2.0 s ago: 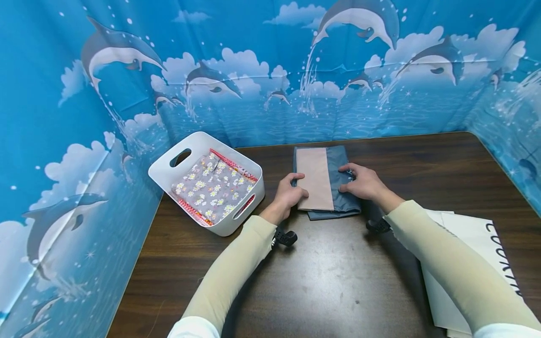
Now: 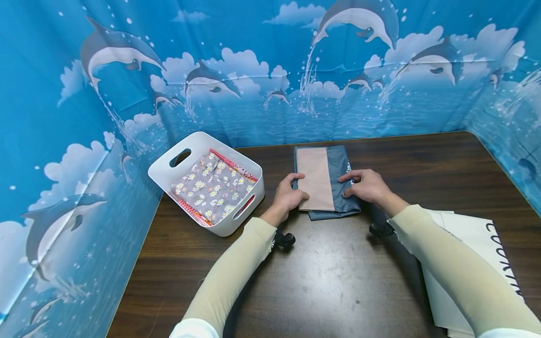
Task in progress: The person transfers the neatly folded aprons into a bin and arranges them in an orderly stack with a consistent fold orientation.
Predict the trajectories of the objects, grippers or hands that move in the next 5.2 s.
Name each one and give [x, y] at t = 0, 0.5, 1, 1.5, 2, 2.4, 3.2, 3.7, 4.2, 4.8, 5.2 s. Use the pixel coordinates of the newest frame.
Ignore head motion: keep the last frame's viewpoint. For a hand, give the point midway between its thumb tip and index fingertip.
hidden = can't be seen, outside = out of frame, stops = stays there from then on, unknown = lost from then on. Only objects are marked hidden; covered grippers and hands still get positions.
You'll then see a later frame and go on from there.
folded blue and pink apron: [326, 180] [326, 179] [323, 163] [319, 129] [310, 134] [291, 134] [247, 142] [228, 147] [213, 156] [201, 163] [194, 164]
left hand: [300, 185] [300, 184] [295, 165] [288, 135] [279, 137] [259, 137] [215, 148] [196, 154] [180, 164] [169, 174] [162, 175]
right hand: [335, 187] [335, 186] [332, 167] [332, 135] [322, 137] [303, 136] [261, 144] [245, 148] [232, 159] [223, 166] [218, 165]

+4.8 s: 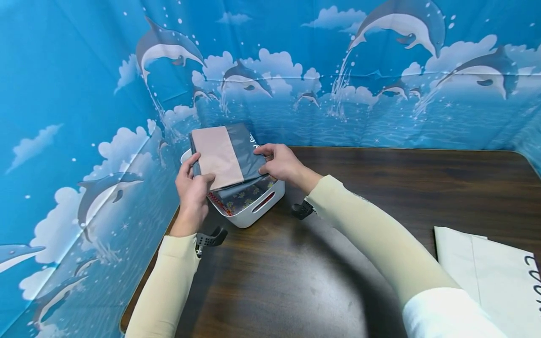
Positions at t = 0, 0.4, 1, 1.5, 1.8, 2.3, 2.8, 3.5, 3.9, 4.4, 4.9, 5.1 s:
folded blue and pink apron: [229, 157] [224, 156] [219, 160] [213, 162] [212, 164] [212, 165] [220, 162] [228, 161] stops
left hand: [200, 164] [194, 164] [189, 168] [185, 172] [185, 173] [186, 175] [194, 173] [202, 170] stops
right hand: [250, 162] [245, 160] [241, 163] [237, 164] [235, 165] [235, 164] [244, 161] [251, 158] stops

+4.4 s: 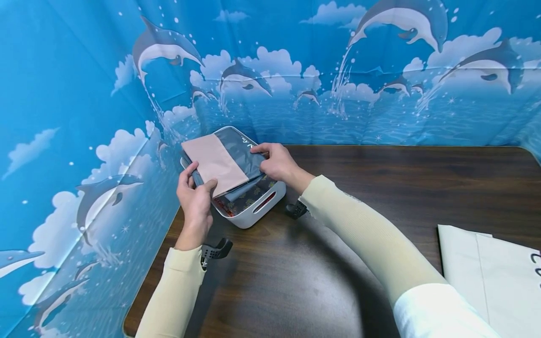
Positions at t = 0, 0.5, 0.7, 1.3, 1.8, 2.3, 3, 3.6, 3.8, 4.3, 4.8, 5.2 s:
folded blue and pink apron: [223, 163] [223, 163] [223, 163] [237, 181] stops
left hand: [200, 170] [200, 171] [199, 170] [190, 170] [198, 168] [209, 169] [259, 163] [283, 155] [287, 155] [311, 161] [371, 180] [404, 203]
right hand: [250, 159] [249, 159] [249, 159] [256, 155] [262, 154] [270, 156] [310, 159] [365, 160] [384, 162] [418, 173] [446, 179] [482, 186]

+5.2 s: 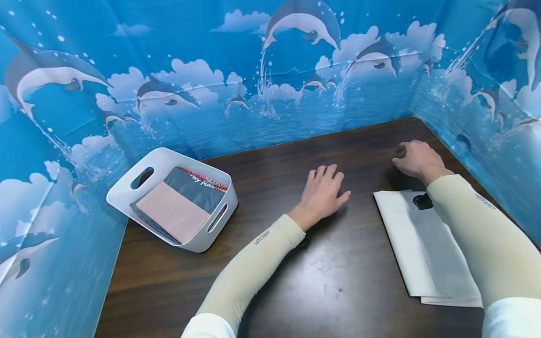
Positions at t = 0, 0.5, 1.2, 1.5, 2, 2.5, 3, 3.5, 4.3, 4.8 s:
folded white apron with black lettering: [424, 247] [424, 247] [424, 247] [424, 244] [386, 234] [326, 223] [298, 218] [298, 217] [297, 212] [296, 213]
left hand: [339, 185] [335, 184] [323, 181] [313, 181] [294, 182] [274, 185] [259, 187] [257, 188] [263, 215] [270, 217]
right hand: [391, 156] [431, 179] [423, 192] [409, 192] [373, 185] [328, 181] [303, 177] [301, 177] [319, 202] [313, 206]

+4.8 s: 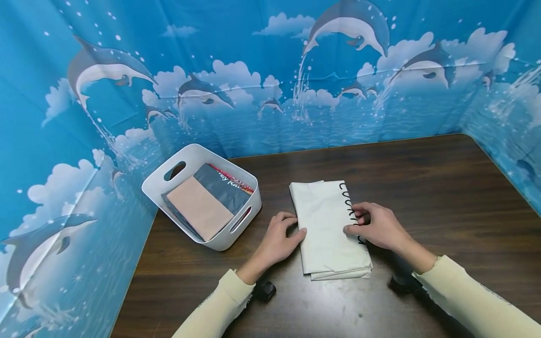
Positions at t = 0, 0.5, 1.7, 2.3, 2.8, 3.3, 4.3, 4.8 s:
right hand: [341, 218] [341, 219] [331, 218] [327, 218] [327, 226] stops

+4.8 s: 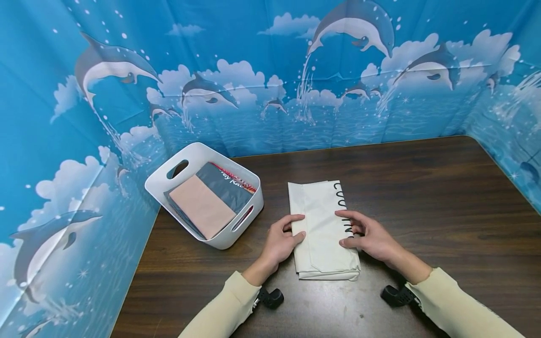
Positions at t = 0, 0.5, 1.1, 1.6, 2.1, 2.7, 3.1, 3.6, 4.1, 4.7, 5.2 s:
folded white apron with black lettering: [322, 229] [323, 228] [326, 197] [325, 176] [321, 167] [320, 165] [320, 163] [319, 164] [313, 166] [299, 164] [280, 164]
left hand: [299, 225] [299, 222] [301, 190] [299, 171] [296, 163] [296, 160] [295, 158] [293, 159] [286, 160] [272, 160] [254, 161]
right hand: [331, 227] [331, 225] [336, 193] [335, 175] [333, 166] [333, 163] [333, 161] [331, 162] [326, 164] [311, 162] [294, 161]

